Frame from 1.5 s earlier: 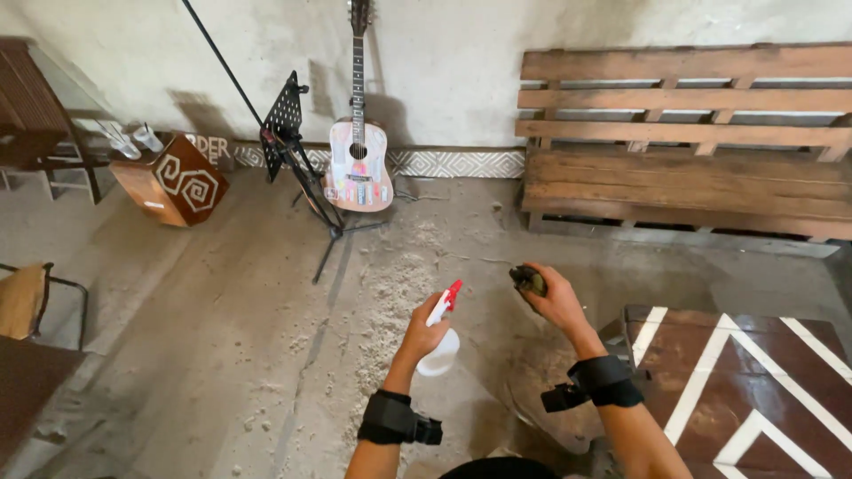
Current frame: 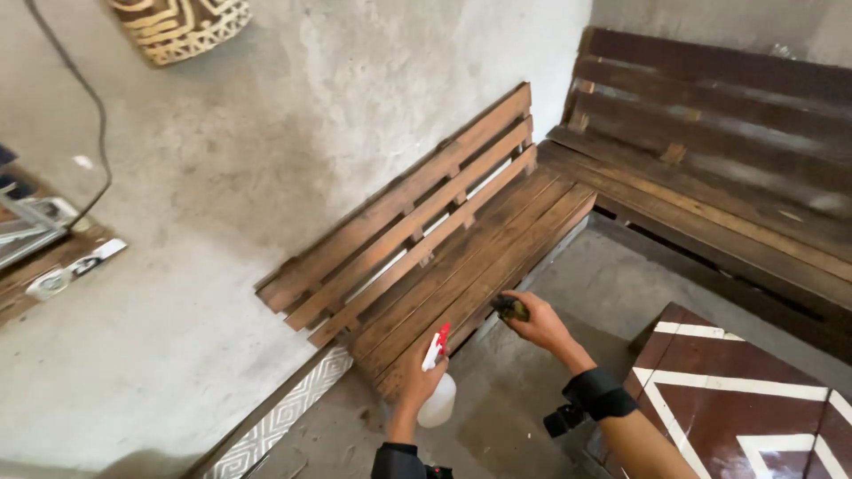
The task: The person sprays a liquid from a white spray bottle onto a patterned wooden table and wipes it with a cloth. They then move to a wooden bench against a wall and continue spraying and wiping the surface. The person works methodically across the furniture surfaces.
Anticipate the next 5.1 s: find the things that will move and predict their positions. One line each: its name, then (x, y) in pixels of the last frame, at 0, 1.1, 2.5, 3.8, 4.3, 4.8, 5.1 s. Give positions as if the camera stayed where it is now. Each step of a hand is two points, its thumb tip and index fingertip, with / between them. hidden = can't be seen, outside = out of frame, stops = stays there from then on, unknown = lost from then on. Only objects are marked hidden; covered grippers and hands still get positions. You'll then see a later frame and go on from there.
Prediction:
white spray bottle with red nozzle: (437, 387) (545, 193) (719, 85) (804, 113) (803, 131) (847, 145) outside
olive green and dark cloth: (510, 307) (633, 170) (782, 100) outside outside outside outside
left hand: (447, 361)/(447, 348) (568, 187)/(571, 175) (743, 80)/(740, 71) (820, 101)/(830, 92) (821, 122)/(834, 116) outside outside
right hand: (505, 317)/(504, 292) (627, 172)/(639, 162) (779, 92)/(792, 98) outside outside outside outside

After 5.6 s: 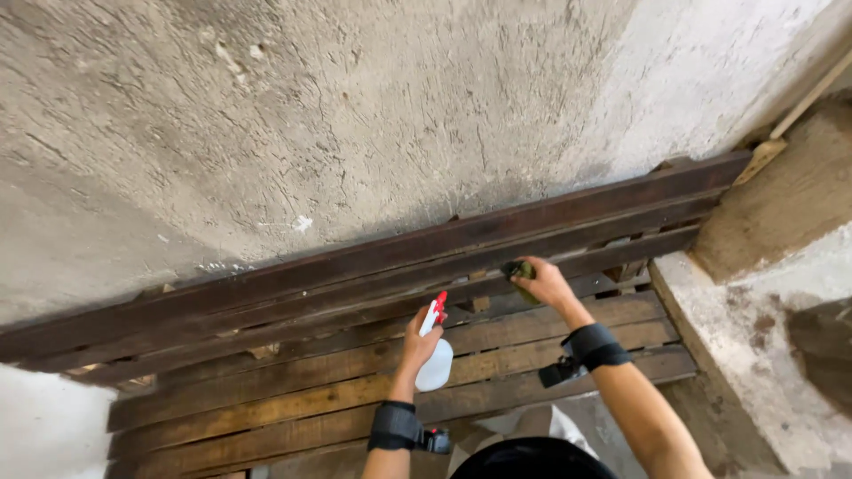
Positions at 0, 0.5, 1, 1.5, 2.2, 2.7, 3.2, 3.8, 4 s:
white spray bottle with red nozzle: (435, 353) (473, 333) (591, 300) (617, 289) (660, 272) (713, 243) (708, 244) (694, 247) (691, 248)
olive green and dark cloth: (520, 275) (553, 259) (651, 218) (688, 218) (713, 196) (781, 165) (748, 148) (703, 160) (734, 153)
left hand: (439, 326)/(441, 311) (476, 310)/(479, 296) (589, 277)/(589, 256) (620, 266)/(624, 249) (663, 246)/(661, 230) (712, 212)/(711, 206) (701, 215)/(696, 205) (687, 220)/(681, 208) (685, 221)/(679, 209)
right hand: (514, 278)/(518, 258) (547, 264)/(552, 245) (648, 233)/(656, 202) (692, 222)/(695, 207) (719, 202)/(716, 186) (788, 173)/(787, 156) (751, 158)/(751, 139) (719, 171)/(704, 156) (747, 166)/(735, 147)

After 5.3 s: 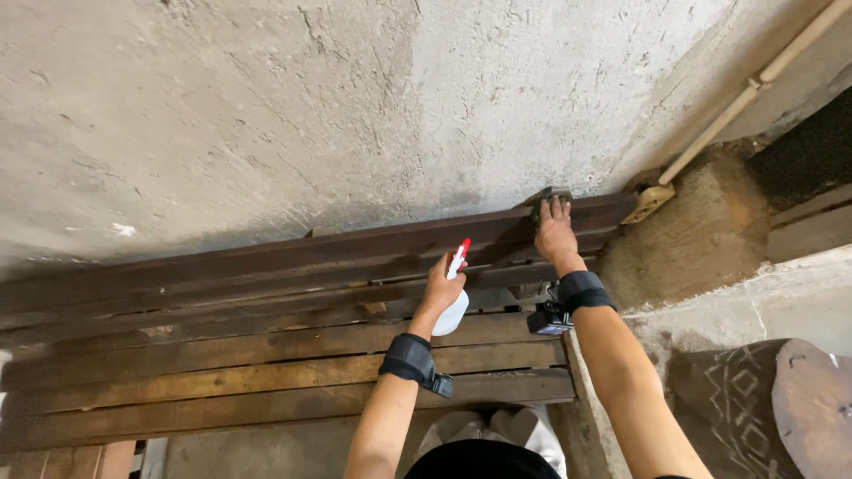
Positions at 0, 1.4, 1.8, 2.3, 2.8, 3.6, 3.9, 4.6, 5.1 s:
white spray bottle with red nozzle: (454, 301) (442, 303) (400, 308) (376, 317) (370, 323) (376, 329) (363, 327) (275, 323) (271, 326)
olive green and dark cloth: (550, 201) (498, 216) (502, 213) (421, 220) (433, 222) (431, 220) (432, 223) (363, 236) (339, 240)
left hand: (460, 273)/(460, 254) (442, 272)/(440, 253) (408, 272)/(407, 262) (383, 284)/(384, 272) (376, 291)/(378, 277) (374, 294)/(374, 286) (364, 292)/(364, 281) (281, 289)/(284, 275) (278, 294)/(282, 283)
right hand: (540, 227)/(543, 197) (505, 233)/(500, 207) (504, 232)/(505, 203) (418, 253)/(418, 218) (436, 239)/(437, 216) (437, 239)/(436, 216) (440, 239)/(439, 215) (341, 253)/(343, 226) (338, 257)/(331, 230)

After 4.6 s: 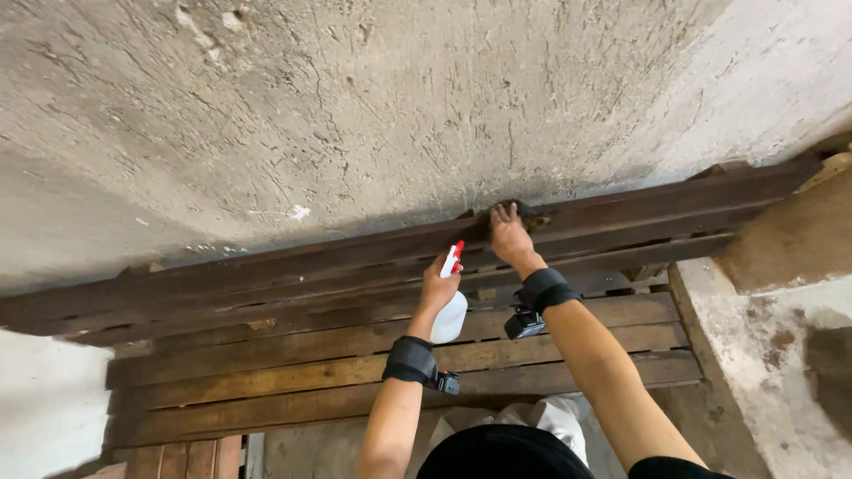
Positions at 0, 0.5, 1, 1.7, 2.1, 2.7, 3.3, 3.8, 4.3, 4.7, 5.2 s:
white spray bottle with red nozzle: (451, 305) (448, 308) (469, 313) (413, 312) (362, 326) (374, 331) (365, 331) (315, 335) (244, 344) (256, 342) (272, 337)
olive green and dark cloth: (519, 216) (509, 218) (516, 222) (506, 224) (444, 233) (442, 234) (442, 235) (430, 238) (323, 254) (319, 250) (337, 259)
left hand: (455, 270)/(456, 256) (453, 275)/(455, 264) (470, 279)/(471, 270) (413, 278)/(413, 269) (365, 293)/(367, 284) (379, 301)/(382, 286) (358, 296)/(361, 288) (310, 299)/(311, 290) (245, 311)/(248, 300) (257, 309)/(259, 300) (272, 305)/(274, 292)
right hand: (495, 234)/(496, 206) (507, 236)/(500, 208) (518, 236)/(512, 210) (485, 237)/(474, 217) (422, 242)/(412, 221) (432, 245)/(430, 221) (440, 248)/(434, 222) (404, 248)/(398, 232) (301, 263)/(295, 242) (320, 262)/(306, 238) (348, 258)/(341, 236)

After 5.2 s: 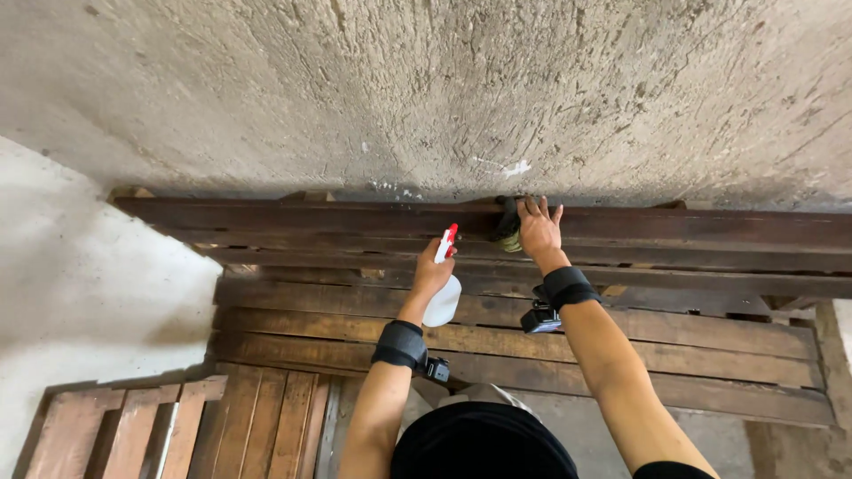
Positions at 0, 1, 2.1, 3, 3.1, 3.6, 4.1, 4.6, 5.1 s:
white spray bottle with red nozzle: (443, 289) (338, 278) (360, 293) (320, 292) (311, 289) (276, 293) (290, 300) (353, 292) (421, 290)
olive green and dark cloth: (511, 224) (463, 208) (404, 232) (430, 239) (420, 235) (308, 216) (310, 241) (413, 233) (516, 233)
left hand: (449, 257)/(451, 245) (346, 248)/(350, 237) (363, 263)/(365, 250) (318, 258)/(318, 252) (310, 257)/(311, 250) (274, 264)/(276, 250) (292, 272)/(293, 259) (355, 262)/(359, 248) (431, 260)/(434, 249)
right hand: (525, 225)/(520, 201) (444, 218)/(441, 199) (420, 222)/(412, 199) (440, 223)/(444, 197) (427, 223)/(428, 198) (305, 218)/(294, 197) (318, 221)/(310, 202) (431, 226)/(426, 204) (530, 221)/(529, 204)

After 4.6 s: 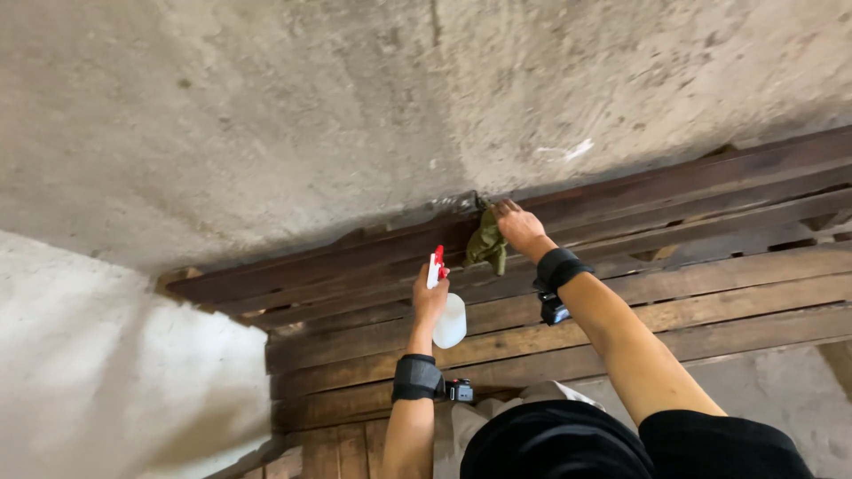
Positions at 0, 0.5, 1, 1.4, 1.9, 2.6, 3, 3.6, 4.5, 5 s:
white spray bottle with red nozzle: (449, 309) (515, 289) (488, 299) (439, 307) (376, 333) (297, 350) (257, 347) (231, 340) (220, 342) (257, 331)
olive green and dark cloth: (487, 237) (588, 209) (570, 219) (510, 206) (462, 252) (399, 252) (286, 272) (265, 279) (206, 288) (260, 273)
left hand: (443, 278)/(442, 264) (517, 257)/(516, 245) (491, 265)/(491, 258) (441, 273)/(440, 262) (375, 299)/(374, 288) (282, 323)/(277, 313) (241, 320)/(231, 308) (217, 315)/(205, 307) (203, 316)/(197, 311) (245, 302)/(233, 289)
right hand: (505, 225)/(493, 204) (601, 194)/(592, 179) (576, 204)/(572, 189) (509, 217)/(507, 206) (470, 228)/(476, 225) (389, 244)/(377, 233) (277, 255)/(260, 247) (268, 270)/(236, 262) (207, 279)/(175, 276) (275, 269)/(247, 257)

